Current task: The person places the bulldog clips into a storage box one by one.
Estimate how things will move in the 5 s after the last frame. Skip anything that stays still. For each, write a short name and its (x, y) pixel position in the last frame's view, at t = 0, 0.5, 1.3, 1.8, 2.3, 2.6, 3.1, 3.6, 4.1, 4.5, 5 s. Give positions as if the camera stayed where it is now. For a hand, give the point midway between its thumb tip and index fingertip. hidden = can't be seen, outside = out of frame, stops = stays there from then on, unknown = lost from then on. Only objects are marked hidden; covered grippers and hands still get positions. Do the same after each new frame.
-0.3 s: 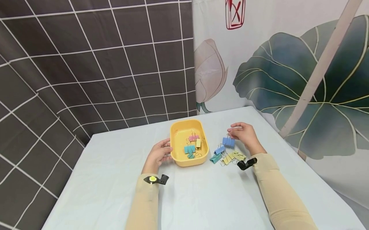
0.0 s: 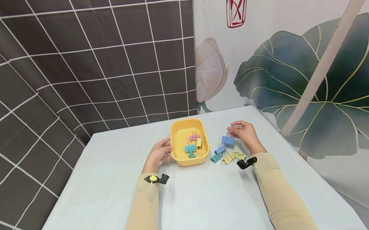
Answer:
large blue binder clip: (228, 141) (225, 139) (216, 138) (208, 137) (201, 141) (199, 152) stops
right hand: (234, 128) (232, 125) (220, 123) (212, 123) (202, 127) (201, 127) (209, 126) (216, 129) (222, 131) (224, 136) (222, 139)

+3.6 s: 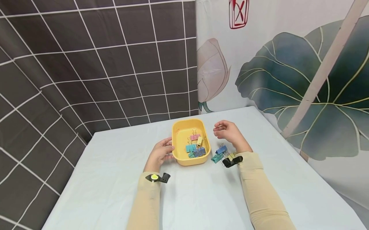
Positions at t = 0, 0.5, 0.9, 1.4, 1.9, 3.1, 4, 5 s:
tangled blue and yellow binder clips: (223, 153) (223, 153) (223, 153) (223, 153) (221, 155) (218, 148) (217, 140) (215, 133)
right hand: (218, 129) (224, 132) (225, 136) (223, 139) (221, 139) (223, 133) (225, 128) (227, 124)

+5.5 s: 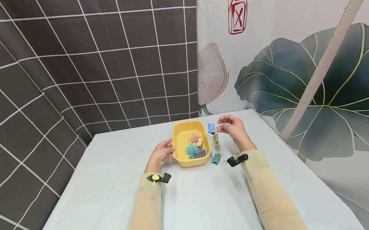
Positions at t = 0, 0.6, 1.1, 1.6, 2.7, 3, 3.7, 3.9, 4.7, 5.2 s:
tangled blue and yellow binder clips: (213, 132) (210, 132) (205, 133) (200, 134) (192, 148) stops
right hand: (223, 123) (217, 121) (210, 120) (201, 120) (204, 118) (213, 119) (231, 130) (230, 135) (222, 147) (221, 153)

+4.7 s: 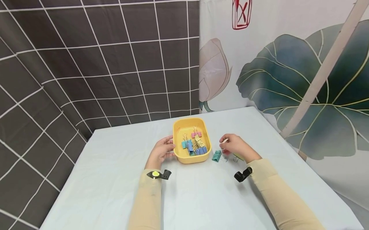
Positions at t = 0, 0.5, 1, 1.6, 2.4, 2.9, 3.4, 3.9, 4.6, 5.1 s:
teal binder clip: (217, 156) (216, 156) (217, 157) (219, 148) (211, 132) (197, 127) (192, 126) (188, 132) stops
right hand: (223, 144) (222, 150) (223, 150) (226, 139) (215, 123) (200, 117) (194, 117) (194, 114) (208, 115) (217, 125)

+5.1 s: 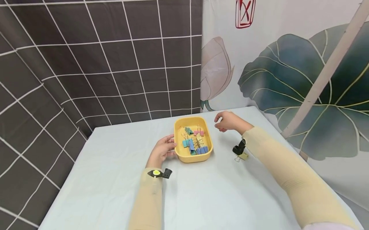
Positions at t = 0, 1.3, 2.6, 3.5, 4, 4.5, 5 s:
yellow binder clip: (243, 155) (243, 155) (243, 156) (241, 155) (235, 148) (223, 135) (209, 129)
right hand: (218, 125) (235, 143) (240, 149) (244, 144) (240, 136) (227, 123) (213, 118)

